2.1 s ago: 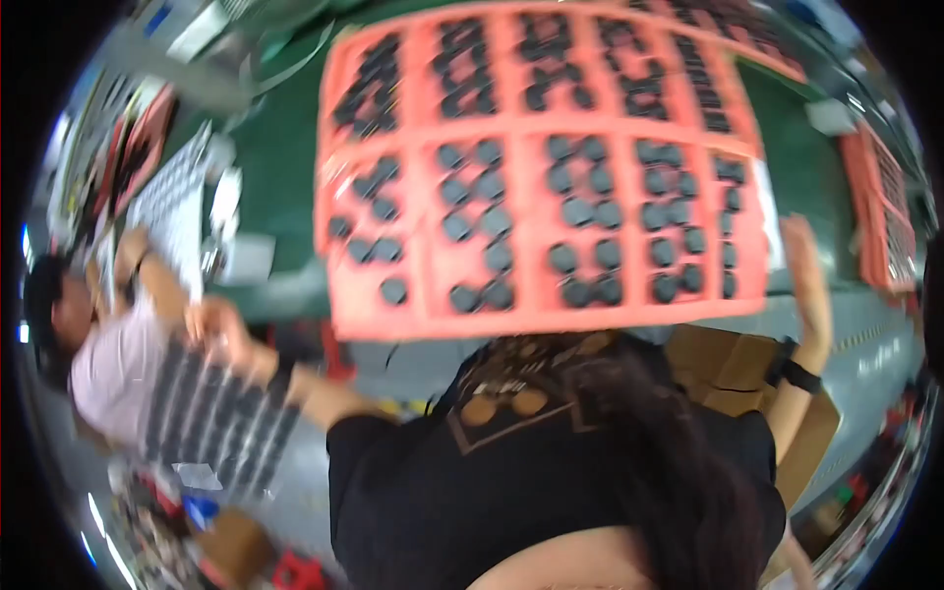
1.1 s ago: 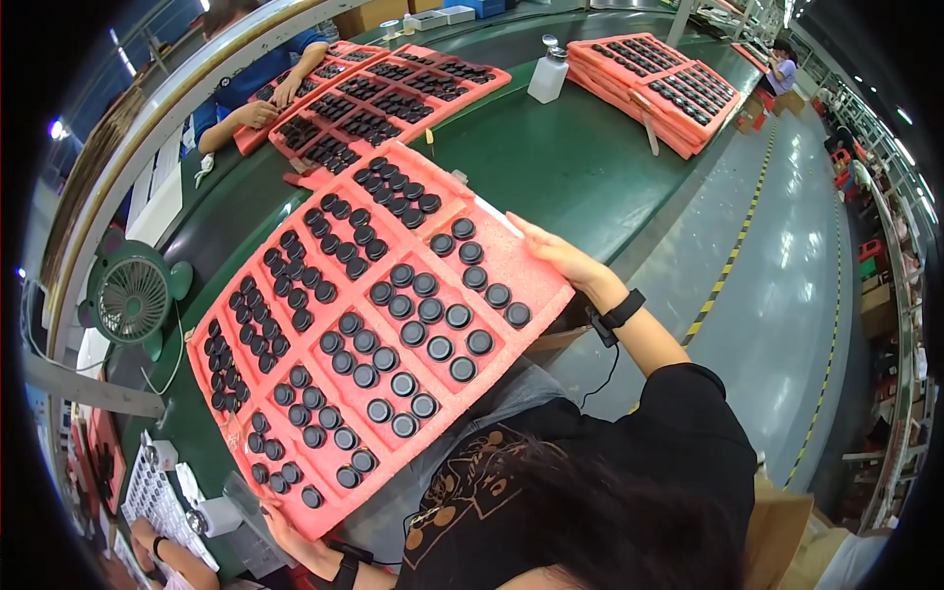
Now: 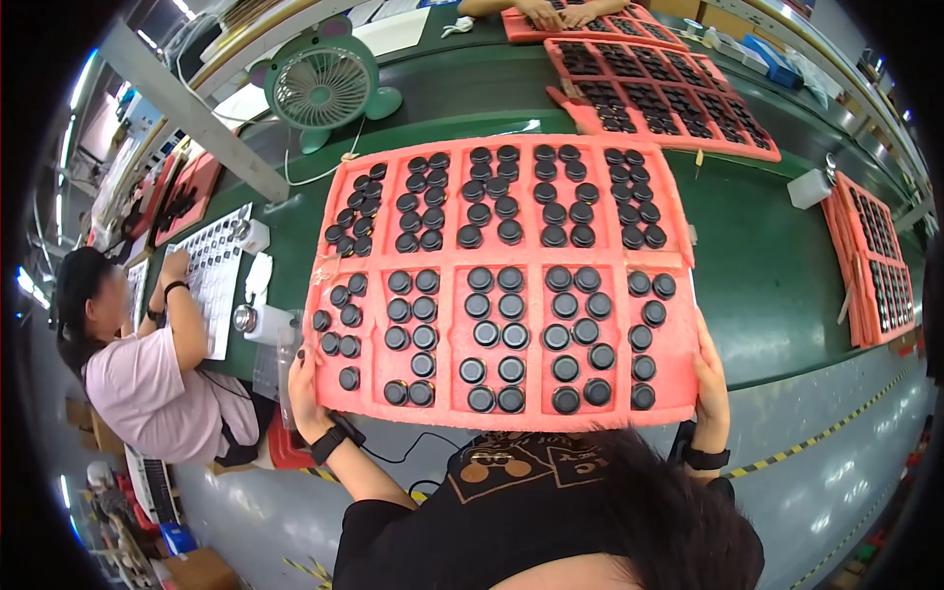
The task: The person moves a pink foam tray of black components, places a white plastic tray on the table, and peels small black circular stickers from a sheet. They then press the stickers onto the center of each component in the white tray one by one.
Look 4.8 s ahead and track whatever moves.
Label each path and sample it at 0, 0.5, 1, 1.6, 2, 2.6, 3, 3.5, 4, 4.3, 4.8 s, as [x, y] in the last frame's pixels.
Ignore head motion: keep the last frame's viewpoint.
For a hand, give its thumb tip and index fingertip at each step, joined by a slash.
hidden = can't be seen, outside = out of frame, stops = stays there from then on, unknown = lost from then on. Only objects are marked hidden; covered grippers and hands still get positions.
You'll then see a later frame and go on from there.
pink foam tray of black components: [494, 263] [497, 265] [518, 254] [523, 258] [527, 257] [505, 266] [503, 262] [506, 264] [509, 248] [517, 236] [530, 226]
clear, partly used sheet of black dot stickers: [274, 369] [268, 360] [276, 345] [287, 364] [287, 365] [278, 365] [262, 305] [248, 284] [246, 283] [250, 267] [265, 235]
left hand: [306, 348]/[313, 362] [286, 348]/[295, 363] [313, 319]/[322, 330] [325, 326]/[336, 337] [333, 325]/[344, 332] [320, 329]/[331, 341] [285, 315]/[292, 333] [250, 303]/[258, 321] [262, 288]/[272, 300] [267, 261]/[278, 272] [280, 242]/[290, 252]
right hand: [689, 348]/[691, 309] [699, 342]/[699, 290] [706, 290]/[688, 276] [704, 284]/[690, 276] [694, 281]/[683, 266] [694, 290]/[689, 263] [704, 267]/[694, 240] [737, 288]/[724, 249] [714, 311]/[711, 269] [713, 297]/[710, 257] [715, 280]/[713, 242]

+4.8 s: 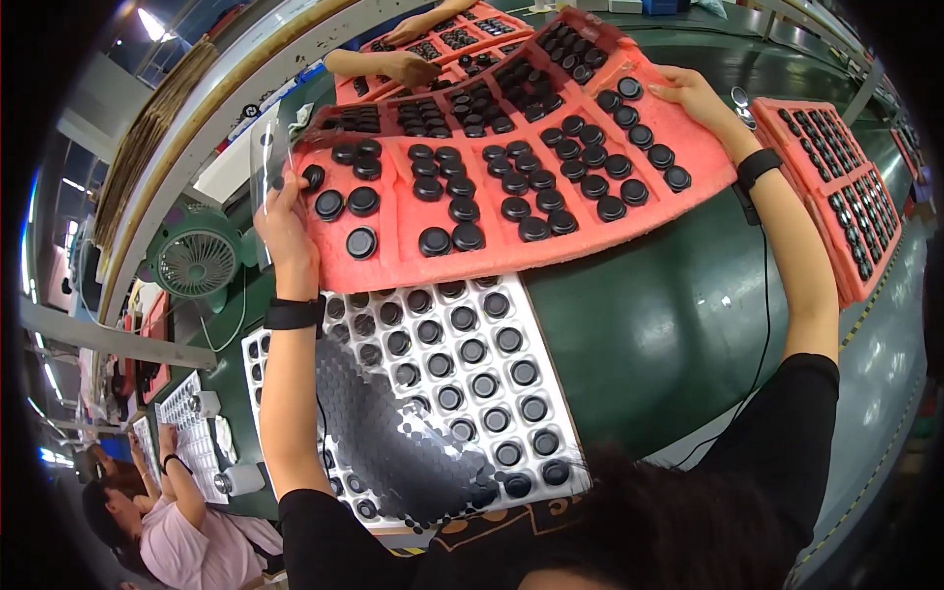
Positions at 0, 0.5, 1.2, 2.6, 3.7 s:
pink foam tray of black components: [494, 147] [489, 144] [492, 146] [478, 148] [496, 118]
clear, partly used sheet of black dot stickers: [270, 170] [270, 166] [280, 176] [267, 149] [292, 156]
left hand: [286, 175]/[297, 184] [286, 170]/[299, 181] [294, 177]/[305, 188] [282, 162]/[291, 173] [298, 145]/[306, 143]
right hand: [649, 88]/[633, 74] [651, 92]/[637, 77] [653, 108]/[644, 100] [641, 96]/[634, 79] [664, 72]/[666, 58]

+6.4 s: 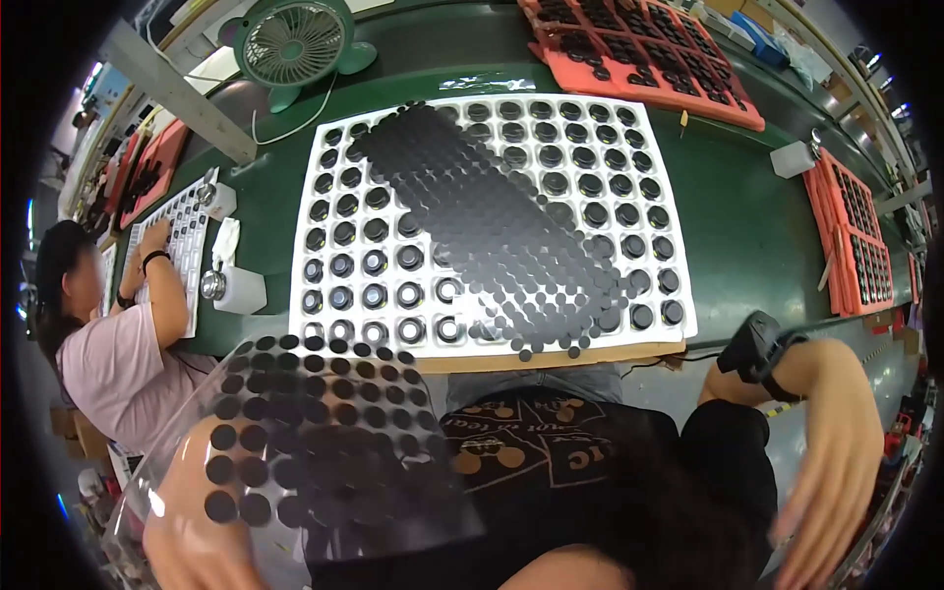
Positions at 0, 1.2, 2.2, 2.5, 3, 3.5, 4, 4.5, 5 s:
clear, partly used sheet of black dot stickers: [302, 450] [405, 268] [416, 248] [409, 243] [487, 269] [502, 178] [486, 230] [499, 298] [515, 321]
long full sheet of black dot stickers: [487, 221] [689, 198] [734, 240] [709, 237] [698, 235] stops
small black round sticker: hidden hidden hidden hidden hidden hidden hidden [527, 306] [513, 355]
left hand: [203, 583]/outside [376, 321]/[378, 318] [411, 287]/[436, 268] [385, 271]/[407, 250] [470, 302]/[497, 274] [398, 183]/[441, 149] [378, 155]/[409, 133] [485, 308]/[486, 282] [488, 362]/[486, 337]
right hand: [829, 541]/[800, 570] [724, 197]/[717, 155] [754, 266]/[771, 253] [731, 260]/[743, 241] [727, 201]/[738, 160] [617, 204]/[585, 151] [626, 164]/[619, 78] [528, 322]/[522, 286] [536, 356]/[536, 342]

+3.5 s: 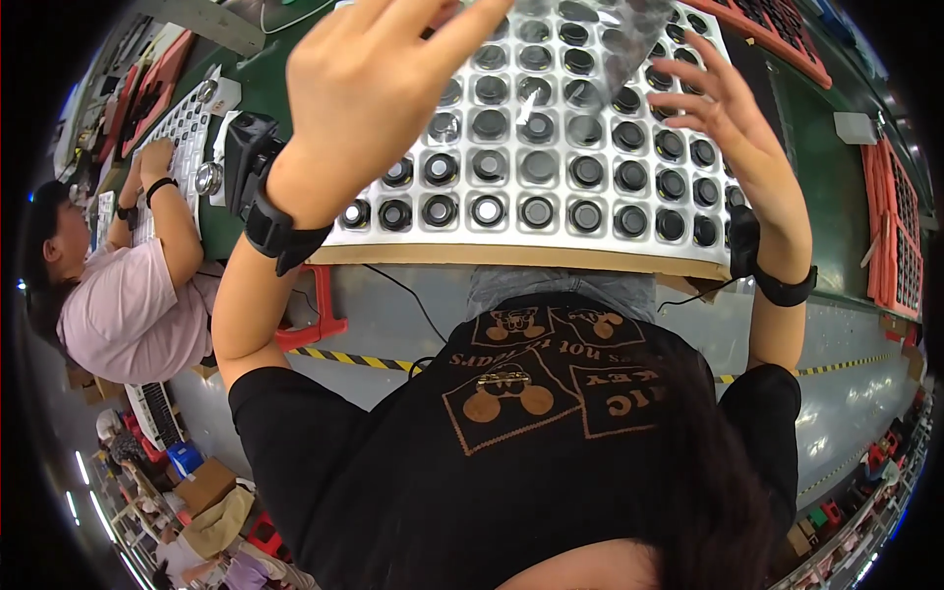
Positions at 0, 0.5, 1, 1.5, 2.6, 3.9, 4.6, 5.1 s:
clear, partly used sheet of black dot stickers: [583, 52] [572, 110] [564, 194] [574, 221] [577, 265] [579, 272] [561, 273] [558, 272]
small black round sticker: hidden hidden [598, 209] [568, 260] [548, 254] [548, 127] [490, 164] [493, 172]
left hand: [442, 45]/[503, 7] [420, 3]/outside [545, 203]/[552, 174] [538, 265]/[539, 235] [522, 240]/[528, 240] [501, 279]/[498, 279] stops
right hand: [711, 113]/[673, 45] [753, 78]/outside [593, 227]/[597, 185] [593, 265]/[599, 250] [569, 254]/[556, 232] [562, 123]/[553, 79] [508, 165]/[508, 163] [512, 174]/[511, 169]

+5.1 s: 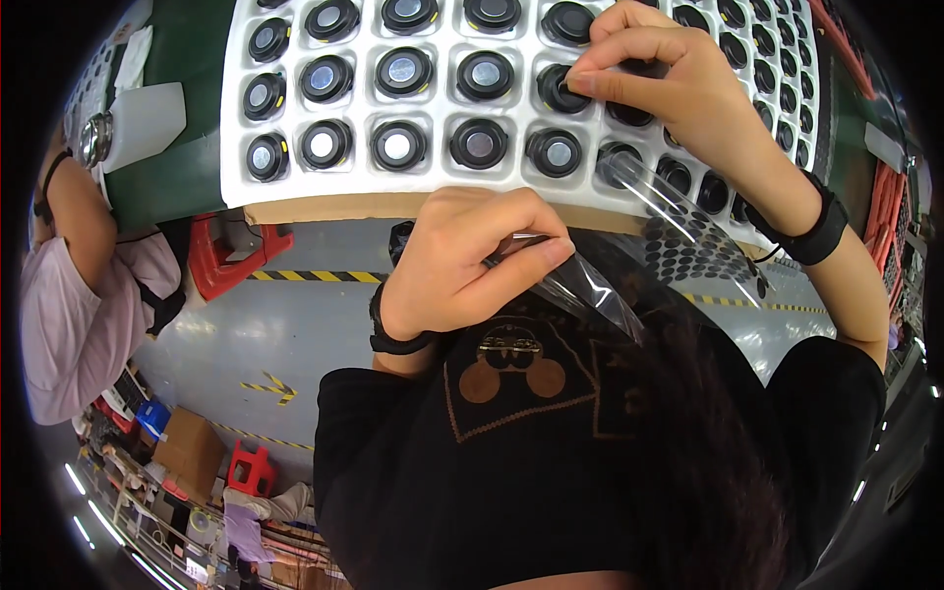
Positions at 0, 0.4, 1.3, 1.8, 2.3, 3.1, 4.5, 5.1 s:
clear, partly used sheet of black dot stickers: [642, 251] [643, 252] [663, 195] [675, 212] [665, 228] [661, 256] [383, 248] [372, 261]
small black round sticker: hidden hidden [652, 229] [622, 163] [589, 221] [564, 321] [555, 153] [529, 125]
left hand: [558, 246]/[548, 245] [564, 228]/[557, 232] [600, 211]/[610, 208] [578, 204]/[583, 214] [549, 229]/[562, 240] [457, 255]/[480, 260] [247, 222]/[277, 214] [249, 228]/[277, 221]
right hand: [584, 93]/[582, 84] [640, 126]/[626, 59] [654, 242]/[672, 218] [626, 234]/[649, 196] [596, 247]/[618, 242] [536, 329]/[576, 337] [571, 154]/[596, 102] [544, 124]/[549, 109]

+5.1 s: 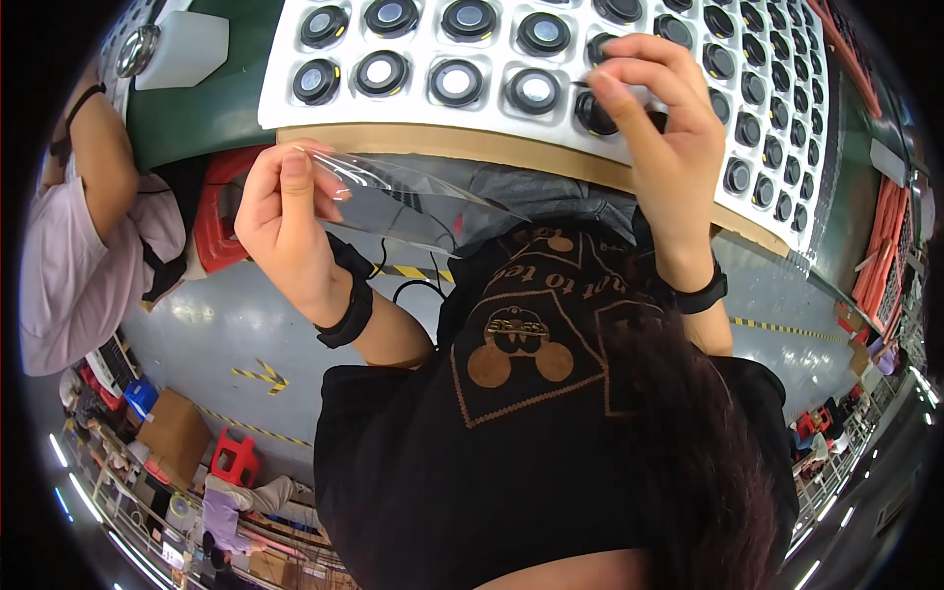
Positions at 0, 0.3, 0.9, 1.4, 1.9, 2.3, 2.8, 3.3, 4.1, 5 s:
clear, partly used sheet of black dot stickers: [413, 199] [414, 202] [408, 198] [426, 168] [445, 160] [426, 178] [409, 187] [383, 181] [526, 149] [409, 280]
small black round sticker: [583, 84] [544, 89] [534, 94] [530, 91] [530, 91] [495, 86] [453, 83] [453, 82] hidden hidden
left hand: [290, 146]/[319, 148] [302, 148]/[329, 149] [300, 148]/[326, 148] [295, 157]/[323, 142] [326, 128]/[355, 128] [315, 143]/[337, 145] [314, 142]/[334, 141] [262, 159]/[288, 151] [416, 179]/[401, 134] [527, 179]/[568, 145]
right hand: [598, 82]/[603, 70] [555, 82]/[558, 80] [548, 85]/[551, 69] [540, 154]/[532, 108] [573, 152]/[576, 130] [493, 103]/[504, 70] [466, 80]/[473, 75] [486, 71]/outside [720, 38]/outside [484, 255]/[429, 98]

